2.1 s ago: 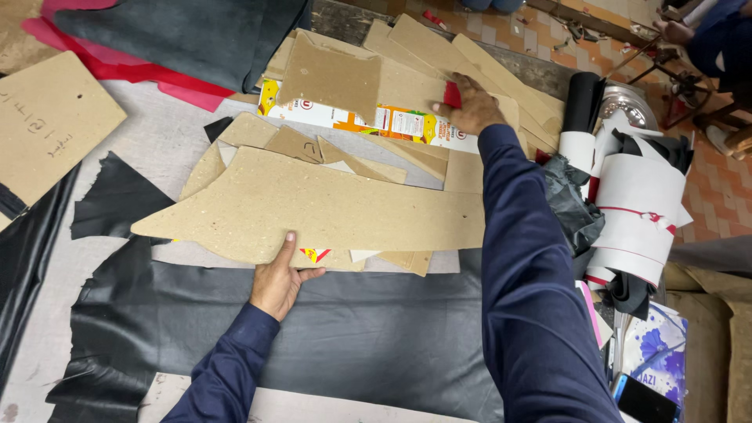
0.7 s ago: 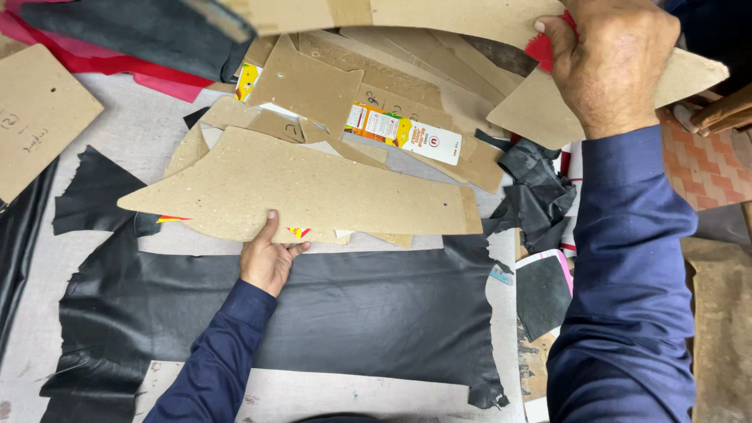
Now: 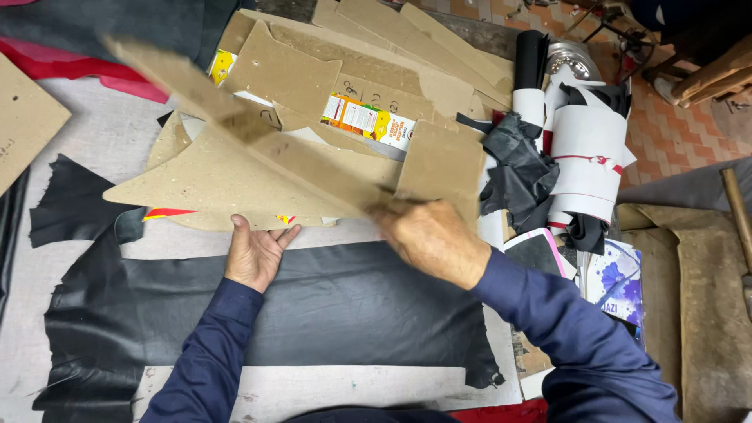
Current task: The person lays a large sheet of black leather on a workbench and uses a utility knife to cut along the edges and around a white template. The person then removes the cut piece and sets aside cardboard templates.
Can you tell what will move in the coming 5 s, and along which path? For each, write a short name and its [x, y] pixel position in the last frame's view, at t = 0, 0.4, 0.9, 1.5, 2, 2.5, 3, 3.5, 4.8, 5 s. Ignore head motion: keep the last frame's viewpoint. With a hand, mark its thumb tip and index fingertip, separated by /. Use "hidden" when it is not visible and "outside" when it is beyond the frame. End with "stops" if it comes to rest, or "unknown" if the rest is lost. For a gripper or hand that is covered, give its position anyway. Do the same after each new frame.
L-shaped taped cardboard template marked F: [323, 170] [318, 206] [318, 206] [318, 206] [318, 206] [318, 206] [318, 206] [321, 192] [328, 189] [331, 192]
wide cardboard template marked B (2) L: [388, 71] [388, 71] [385, 61] [394, 27] [437, 31] [511, 47] [531, 50] [550, 64] [485, 75] [498, 89]
left hand: [235, 215]/[264, 195] [258, 206]/[268, 196] [258, 207]/[269, 196] [261, 210]/[272, 199] [252, 207]/[266, 194] [256, 206]/[263, 190] [262, 198]/[262, 191] [273, 184]/[268, 175] [342, 211]/[308, 205] [334, 212]/[327, 196]
right hand: [385, 233]/[370, 208] [433, 93]/[464, 95] [460, 106]/[462, 106] [494, 74]/[492, 65] [534, 68]/[534, 59] [590, 72]/[602, 59] [628, 69]/[639, 54] [635, 83]/[643, 70] [600, 106]/[605, 99] [621, 128]/[622, 125]

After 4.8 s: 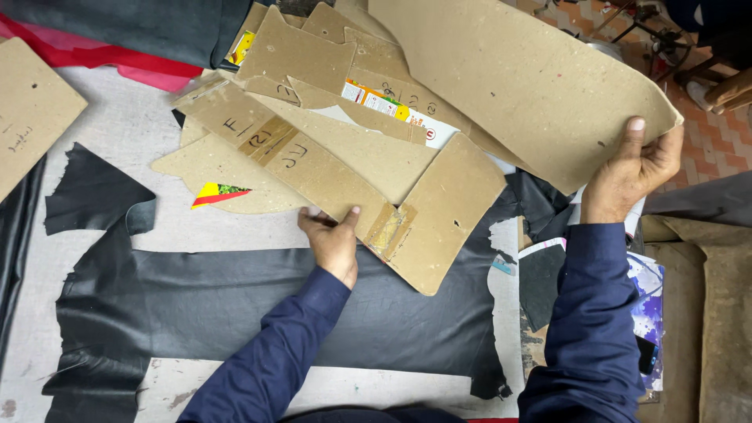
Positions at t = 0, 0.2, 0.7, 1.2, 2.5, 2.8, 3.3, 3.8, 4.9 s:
L-shaped taped cardboard template marked F: [341, 188] [343, 192] [364, 135] [444, 177] stops
wide cardboard template marked B (2) L: [517, 82] [530, 96] [556, 193] [390, 263] [353, 321] [352, 317] [504, 348] outside [282, 229]
left hand: [354, 212]/[319, 203] [346, 212]/[340, 196] [318, 167]/[311, 165] [235, 239]/[229, 218] [213, 350]/[206, 321] [217, 357]/[204, 325] [245, 380]/[243, 346] [231, 378]/[232, 335] [259, 260]/[256, 244]
right hand: [636, 115]/[641, 108] [659, 141]/[659, 137] [647, 268]/[651, 254] [538, 321]/[518, 290] [433, 380]/[466, 334] [435, 373]/[467, 329] [509, 367]/[554, 353] outside/[584, 411] [350, 315]/[340, 295]

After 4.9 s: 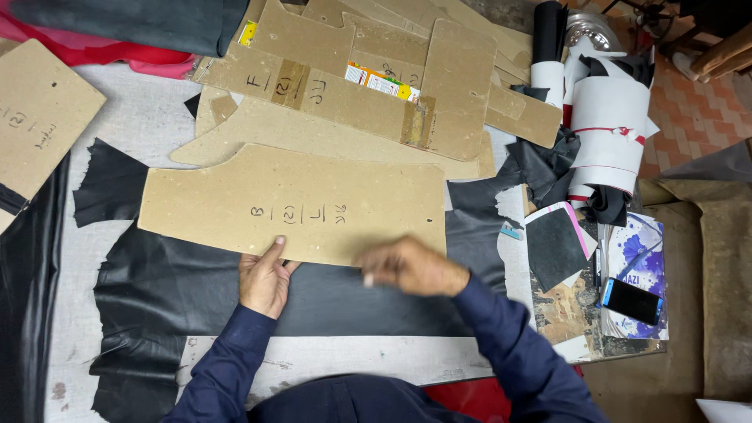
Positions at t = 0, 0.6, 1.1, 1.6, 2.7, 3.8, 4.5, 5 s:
L-shaped taped cardboard template marked F: [364, 108] [360, 101] [332, 216] [334, 216] [539, 95] [521, 96] stops
wide cardboard template marked B (2) L: [300, 209] [307, 204] [312, 171] [329, 159] [562, 59] [555, 60] stops
long tapered cardboard template with taped end: [329, 135] [329, 135] [329, 135] [329, 135] [329, 135] [333, 137] [325, 140] [273, 195]
left hand: [280, 240]/[276, 225] [280, 229]/[282, 217] [315, 233]/[310, 218] [300, 228]/[297, 199] [289, 220]/[271, 176] [294, 214]/[273, 182] [293, 213]/[271, 182] [272, 207]/[263, 188]
right hand: [373, 284]/[360, 267] [407, 130]/[393, 107] [364, 265]/[356, 243] [450, 250]/[458, 233] [586, 144]/[592, 130] [439, 158]/[495, 145] [474, 159]/[498, 144] [428, 259]/[427, 229]

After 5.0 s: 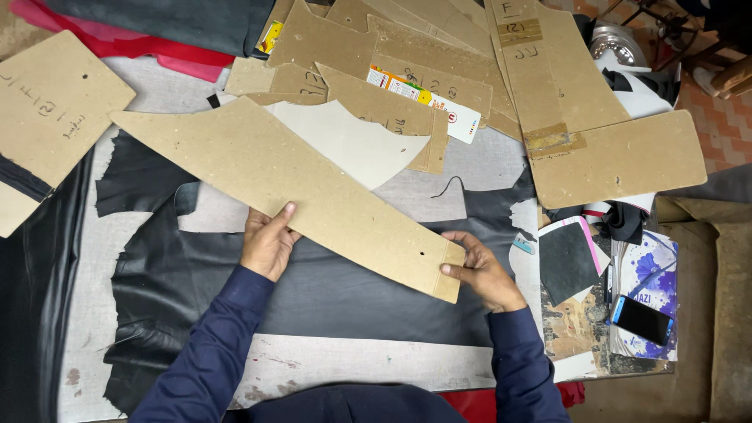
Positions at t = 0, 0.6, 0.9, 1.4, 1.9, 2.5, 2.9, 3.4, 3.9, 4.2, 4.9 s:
long tapered cardboard template with taped end: [288, 194] [276, 220] [276, 222] [284, 255] [192, 209] [170, 196] [177, 184] [179, 174] stops
white jagged template: [347, 141] [316, 143] [349, 148] [331, 175] hidden hidden hidden hidden hidden hidden hidden
narrow cardboard template marked FP: [382, 112] [375, 103] [386, 107] [368, 148] [289, 248] [282, 249] [282, 242] [282, 244] [279, 248] stops
white and orange printed carton strip: [424, 101] [424, 101] [424, 101] [424, 101] [424, 101] [424, 101] [418, 99] [414, 68] stops
long rounded cardboard strip: hidden hidden hidden hidden hidden hidden hidden hidden [381, 32] [381, 32] [393, 49]
left hand: [288, 207]/[280, 187] [239, 227]/[270, 208] [237, 231]/[273, 211] [225, 233]/[266, 218] [260, 220]/[282, 202] [258, 218]/[268, 204] [258, 216]/[262, 196] [257, 221]/[263, 194] [251, 219]/[265, 194] stops
right hand: [440, 267]/[440, 236] [388, 154]/[457, 112] [415, 157]/[438, 139] [422, 218]/[425, 207] [378, 299]/[360, 277] [418, 172]/[430, 136] [434, 104]/[463, 66] [436, 100]/[456, 88] [415, 71]/[447, 46] [412, 66]/[452, 46] [422, 87]/[440, 68]

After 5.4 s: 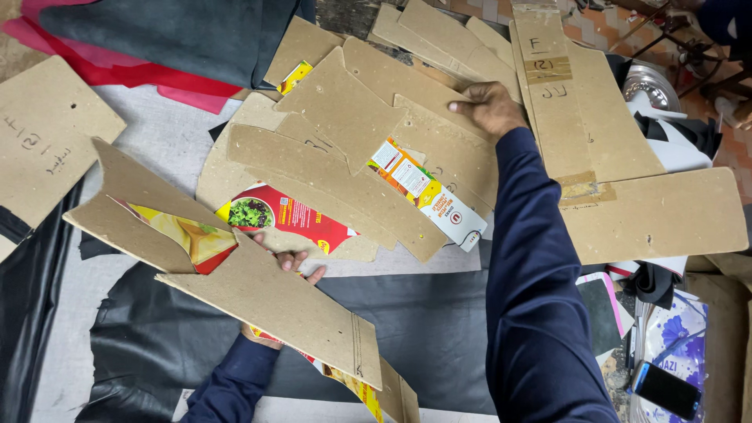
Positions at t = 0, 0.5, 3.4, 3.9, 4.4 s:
long tapered cardboard template with taped end: [170, 211] [175, 212] [270, 179] stops
narrow cardboard template marked FP: [276, 300] [278, 302] [444, 203] stops
long rounded cardboard strip: [411, 85] [423, 71] [487, 63] [385, 96] [384, 96]
rectangular cardboard strip: hidden hidden [552, 84] [471, 136] [467, 139]
right hand: [446, 109]/[454, 100] [472, 97]/[478, 95] [580, 15]/[574, 21] [510, 127]/[512, 130] [497, 136]/[497, 136]

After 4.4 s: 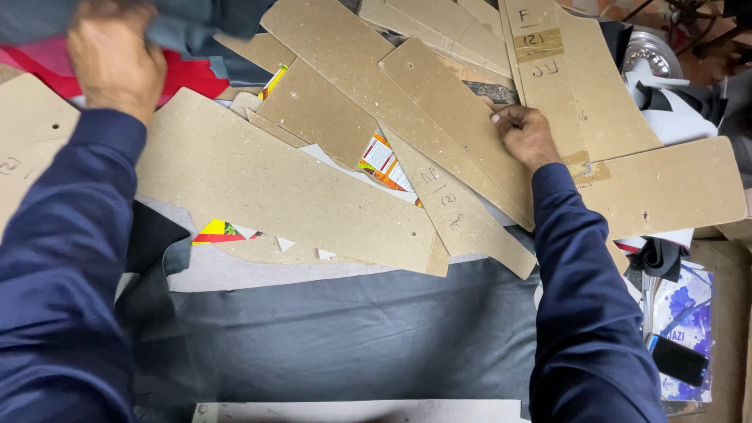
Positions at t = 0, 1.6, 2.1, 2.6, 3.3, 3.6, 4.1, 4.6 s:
long tapered cardboard template with taped end: [264, 182] [264, 182] [259, 190] [301, 186] [268, 306] stops
tapered cardboard sleeve template with pale end: [261, 51] hidden hidden [44, 276] outside [364, 393] [369, 347] [357, 354]
long rounded cardboard strip: [376, 85] [505, 81] [495, 136] [495, 136] [495, 136] [495, 136] hidden hidden
rectangular cardboard strip: [464, 123] [562, 118] outside stops
black leather sheet with ragged ends: [329, 338] [329, 338] [329, 338] [329, 338] [329, 338] [329, 338] [335, 307] [336, 298]
right hand: [495, 119]/[495, 119] [604, 115]/[596, 131] [394, 263]/[400, 212] [384, 251]/[368, 217] [552, 353]/[471, 346] [525, 345]/[522, 332] [517, 363]/[532, 331] [504, 370]/[524, 340]

